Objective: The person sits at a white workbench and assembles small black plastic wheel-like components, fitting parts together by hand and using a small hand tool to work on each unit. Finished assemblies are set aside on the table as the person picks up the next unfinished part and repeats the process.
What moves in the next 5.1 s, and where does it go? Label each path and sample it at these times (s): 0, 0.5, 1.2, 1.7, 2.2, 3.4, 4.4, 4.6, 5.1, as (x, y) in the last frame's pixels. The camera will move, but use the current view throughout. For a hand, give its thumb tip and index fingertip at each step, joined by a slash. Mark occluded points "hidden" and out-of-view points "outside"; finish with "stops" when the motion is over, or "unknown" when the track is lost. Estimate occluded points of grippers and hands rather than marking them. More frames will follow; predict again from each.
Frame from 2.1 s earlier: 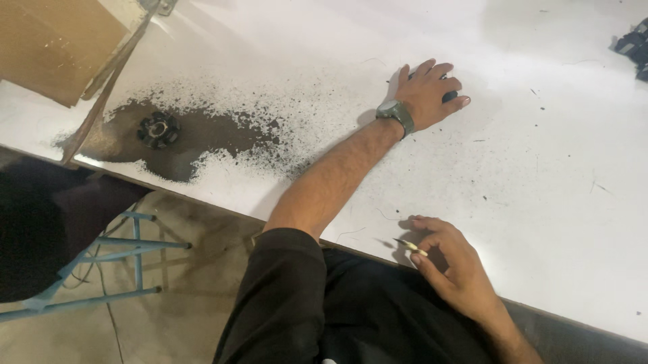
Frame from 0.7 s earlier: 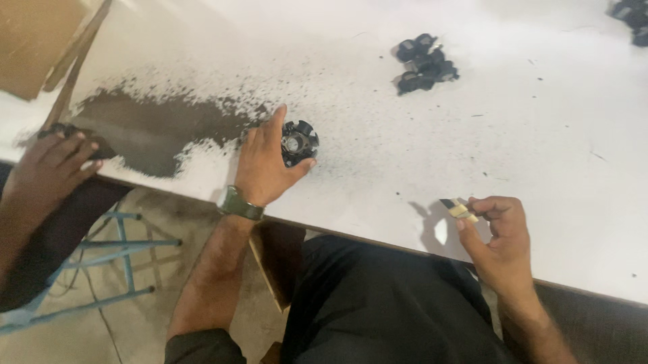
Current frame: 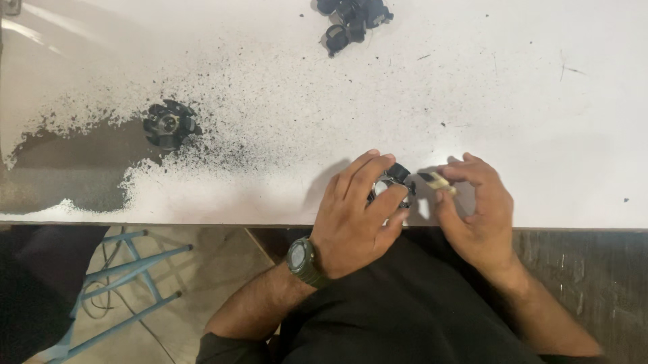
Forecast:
small blade with tape-wrapped handle: (436, 182) (411, 200) (411, 199) (412, 203) (414, 188) (406, 201) (558, 137) (546, 142) (464, 183)
black wheel-like stator with metal hub: (388, 192) (384, 190) (388, 190) (388, 190) (385, 193) (387, 196) (529, 134) (538, 132) (542, 132)
black wheel-like stator with metal hub: (169, 124) (169, 124) (169, 124) (169, 124) (169, 124) (169, 124) (191, 132) (243, 153) (384, 195)
left hand: (401, 213)/(397, 183) (386, 193)/(382, 181) (391, 192)/(385, 186) (385, 189)/(382, 185) (380, 184)/(379, 160) (372, 195)/(370, 184) (201, 137)/(136, 114) (261, 181)/(221, 105) (398, 226)/(408, 153)
right hand: (439, 189)/(448, 171) (405, 201)/(411, 190) (406, 200)/(408, 191) (405, 201)/(407, 192) (408, 188)/(416, 180) (402, 198)/(405, 194) (550, 147)/(563, 139) (548, 151)/(560, 150) (463, 189)/(476, 180)

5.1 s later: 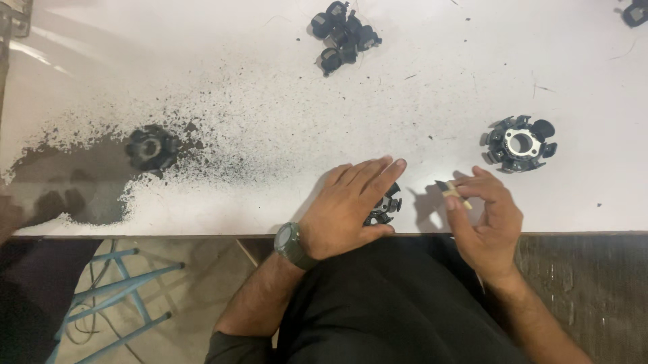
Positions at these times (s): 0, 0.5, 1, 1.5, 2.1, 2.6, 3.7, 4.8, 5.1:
small blade with tape-wrapped handle: (452, 192) (403, 205) (401, 208) (406, 209) (416, 204) (408, 200) (392, 203) (430, 183) (497, 166)
black wheel-like stator with metal hub: (378, 203) (378, 199) (376, 199) (380, 199) (378, 200) (377, 203) (381, 207) (417, 191) (479, 175)
black wheel-like stator with metal hub: (152, 149) (152, 149) (152, 149) (152, 149) (152, 149) (152, 149) (152, 149) (152, 149) (258, 120)
left hand: (392, 233)/(398, 164) (377, 203)/(374, 193) (379, 206)/(375, 199) (378, 198)/(373, 191) (371, 199)/(365, 181) (369, 204)/(371, 191) (366, 206)/(362, 197) (274, 144)/(261, 132) (273, 136)/(216, 86)
right hand: (451, 198)/(462, 189) (397, 207)/(403, 199) (395, 208)/(399, 200) (401, 208)/(403, 200) (406, 200)/(411, 192) (398, 197)/(401, 190) (391, 207)/(392, 202) (426, 186)/(430, 179) (487, 167)/(500, 167)

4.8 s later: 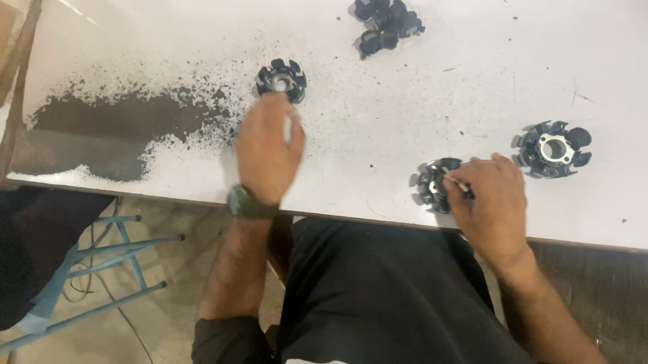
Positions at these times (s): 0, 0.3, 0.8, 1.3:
small blade with tape-wrapped handle: (455, 181) (524, 172) (544, 162) (436, 187)
black wheel-like stator with metal hub: (441, 186) (505, 178) (520, 171) (530, 172)
black wheel-like stator with metal hub: (280, 82) (291, 96) (397, 177) (406, 186)
left hand: (301, 123)/(291, 109) (301, 115)/(249, 57) (413, 207)/(391, 148) (401, 176)/(393, 171)
right hand: (449, 184)/(456, 176) (513, 172)/(528, 173) (537, 172)/(552, 174) (430, 189)/(444, 182)

